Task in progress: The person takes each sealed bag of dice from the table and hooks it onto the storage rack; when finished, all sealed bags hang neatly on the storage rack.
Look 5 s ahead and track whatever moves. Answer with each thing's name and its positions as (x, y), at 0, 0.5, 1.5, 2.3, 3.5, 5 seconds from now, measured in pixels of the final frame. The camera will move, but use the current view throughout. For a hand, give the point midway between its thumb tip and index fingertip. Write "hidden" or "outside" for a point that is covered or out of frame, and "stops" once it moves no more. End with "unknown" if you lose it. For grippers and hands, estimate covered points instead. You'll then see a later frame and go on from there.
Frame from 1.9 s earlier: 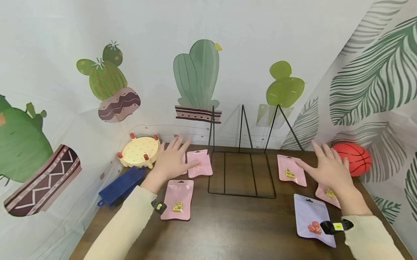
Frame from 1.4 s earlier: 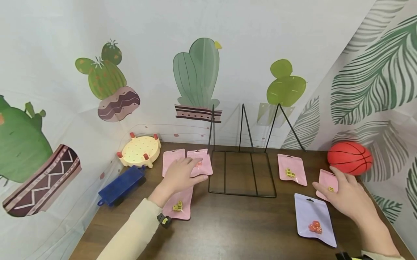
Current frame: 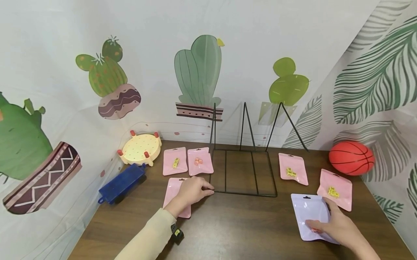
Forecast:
purple bag of orange dice: (313, 218) (314, 217) (313, 201) (310, 186) (303, 172) (287, 131)
right hand: (318, 209) (322, 209) (320, 203) (314, 193) (309, 178) (294, 139)

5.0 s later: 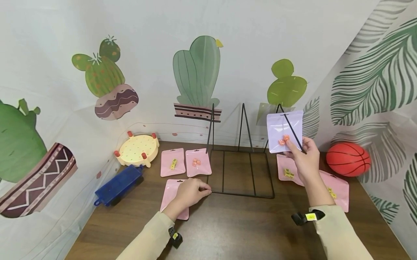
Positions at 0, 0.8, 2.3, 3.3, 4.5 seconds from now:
purple bag of orange dice: (285, 132) (284, 126) (281, 124) stops
pink bag of yellow dice: (336, 191) (336, 191) (333, 188) (335, 195) (327, 184)
right hand: (292, 140) (289, 139) (340, 189) (345, 196) (332, 190)

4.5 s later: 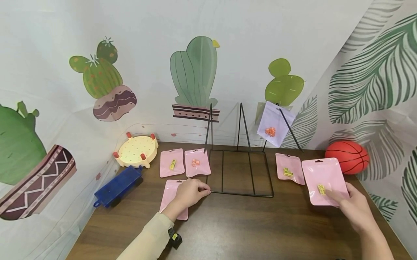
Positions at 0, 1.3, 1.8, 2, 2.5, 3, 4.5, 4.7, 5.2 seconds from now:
pink bag of yellow dice: (324, 182) (309, 173) (303, 168) (299, 164) (291, 149) (284, 137) (281, 134) stops
right hand: (331, 188) (315, 182) (310, 177) (307, 174) (297, 160) (289, 148) (300, 167) stops

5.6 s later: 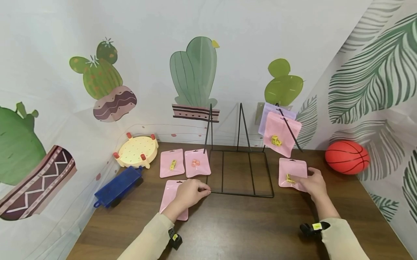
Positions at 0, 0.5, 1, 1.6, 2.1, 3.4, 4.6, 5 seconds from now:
pink bag of yellow dice: (293, 174) (296, 178) (298, 185) (286, 188) (270, 185) (249, 170) (244, 135) (242, 128)
right hand: (303, 173) (304, 179) (307, 184) (292, 192) (276, 194) (255, 178) (248, 145) (247, 137)

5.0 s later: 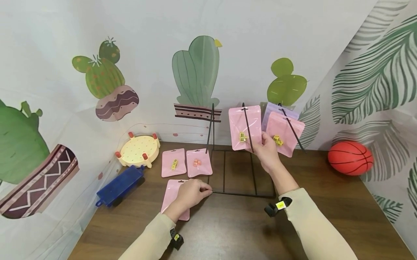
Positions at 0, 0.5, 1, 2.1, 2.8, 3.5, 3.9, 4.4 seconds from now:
pink bag of yellow dice: (172, 196) (172, 196) (172, 196) (181, 198) (182, 199) (185, 204) (192, 203) (216, 199)
left hand: (213, 192) (213, 192) (213, 192) (181, 192) (177, 197) (181, 200) (187, 203) (211, 203)
right hand: (249, 137) (252, 141) (253, 160) (269, 199) stops

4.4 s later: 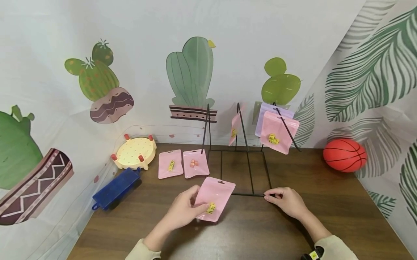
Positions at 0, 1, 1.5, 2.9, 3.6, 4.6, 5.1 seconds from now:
pink bag of yellow dice: (212, 199) (242, 171) (245, 170) (239, 139) (237, 132) stops
left hand: (208, 203) (237, 177) (240, 175) (237, 145) (230, 143) (184, 159) (175, 167)

